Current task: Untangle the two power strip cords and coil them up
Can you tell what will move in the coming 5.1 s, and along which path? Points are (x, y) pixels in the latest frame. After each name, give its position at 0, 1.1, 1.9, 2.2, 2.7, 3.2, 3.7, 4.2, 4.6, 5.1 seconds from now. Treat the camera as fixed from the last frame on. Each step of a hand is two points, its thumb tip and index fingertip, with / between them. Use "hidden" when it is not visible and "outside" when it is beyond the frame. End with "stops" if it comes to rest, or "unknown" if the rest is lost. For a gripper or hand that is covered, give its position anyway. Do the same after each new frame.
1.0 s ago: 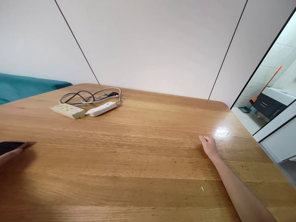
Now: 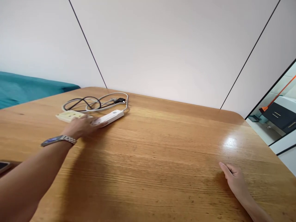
cream power strip with black cord: (72, 116) (214, 198) outside outside (261, 203) hidden hidden hidden hidden hidden
white power strip with white cord: (109, 118) (224, 178) (241, 183) (240, 180) (239, 166) (263, 168) (263, 168) (252, 163) (255, 163) (251, 162)
left hand: (110, 116)/(99, 120) (208, 199)/(204, 167) (248, 213)/(237, 165) (176, 133)/(178, 124) (173, 134)/(177, 132) (181, 133)/(183, 130) (195, 148)/(193, 147) (220, 165)/(217, 158) (226, 181)/(219, 143) (221, 168)/(209, 131)
right hand: (220, 164)/(231, 176) (226, 159)/(225, 165) (227, 179)/(220, 158) (237, 218)/(228, 170) (254, 204)/(232, 174) (226, 161)/(220, 147) (219, 141)/(215, 146) (243, 145)/(238, 145) (253, 146)/(261, 151) (253, 140)/(265, 152)

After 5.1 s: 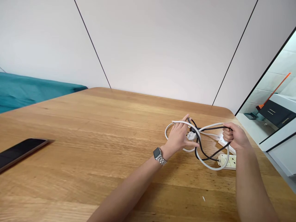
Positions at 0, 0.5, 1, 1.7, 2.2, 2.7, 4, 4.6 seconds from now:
cream power strip with black cord: (231, 162) (231, 162) (231, 162) (231, 162) (231, 179) (245, 166) (250, 167) (250, 166)
white power strip with white cord: (225, 142) (226, 145) (230, 144) (235, 146) (236, 151) hidden (241, 147) (243, 147)
left hand: (199, 145)/(192, 119) (197, 151)/(197, 127) (177, 180)/(182, 147) (225, 118)/(228, 134) outside/(52, 36) unknown
right hand: (222, 123)/(231, 132) (224, 123)/(232, 131) (253, 114)/(252, 124) (213, 136)/(204, 131) (162, 181)/(162, 150) (208, 140)/(208, 143) (213, 141)/(213, 140) (216, 139)/(217, 143)

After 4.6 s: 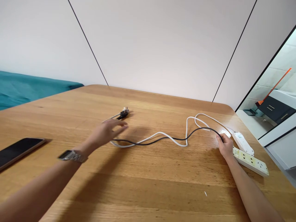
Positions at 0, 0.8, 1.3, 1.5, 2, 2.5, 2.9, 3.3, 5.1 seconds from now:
left hand: (126, 127)/(125, 126) (133, 130)/(126, 132) (128, 119)/(117, 123) (140, 123)/(130, 123) (136, 118)/(130, 114) (117, 125)/(107, 134) (140, 148)/(129, 160) (157, 143)/(156, 149) (178, 119)/(174, 115)
right hand: (217, 135)/(218, 140) (223, 133)/(221, 140) (220, 133)/(219, 140) (217, 135)/(221, 143) (217, 134)/(219, 143) (218, 133)/(216, 140) (218, 134)/(216, 139) (216, 134)/(217, 130) unknown

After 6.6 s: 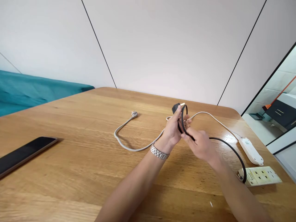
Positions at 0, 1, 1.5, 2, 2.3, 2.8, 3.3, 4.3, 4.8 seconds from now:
cream power strip with black cord: hidden hidden hidden (241, 158) (235, 157) (197, 153) (221, 139) (194, 143) (229, 164)
left hand: (180, 103)/(183, 116) (141, 94)/(137, 106) (151, 90)/(161, 103) (190, 110)/(188, 123) (181, 103)/(174, 114) unknown
right hand: (181, 136)/(187, 143) (191, 142)/(193, 144) (208, 116)/(208, 124) (183, 131)/(189, 141) (178, 143)/(188, 149) (198, 166)/(195, 146) (222, 133)/(225, 118) (195, 127)/(195, 129) (223, 155)/(223, 157)

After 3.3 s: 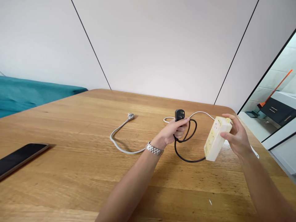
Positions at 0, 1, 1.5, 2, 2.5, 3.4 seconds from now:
cream power strip with black cord: (217, 138) (192, 143) (227, 162) (278, 198) (250, 149) (230, 132)
white power strip with white cord: (253, 151) (253, 151) (253, 151) (245, 146) (189, 131) (176, 132)
left hand: (191, 119)/(183, 126) (194, 128)/(194, 131) (214, 133)/(208, 128) (250, 163)/(251, 150) (196, 142)/(196, 132) (175, 139)/(174, 130)
right hand: (219, 131)/(222, 117) (192, 127)/(193, 129) (221, 153)/(221, 155) (269, 186)/(265, 186) (246, 143)/(248, 142) (223, 131)/(224, 128)

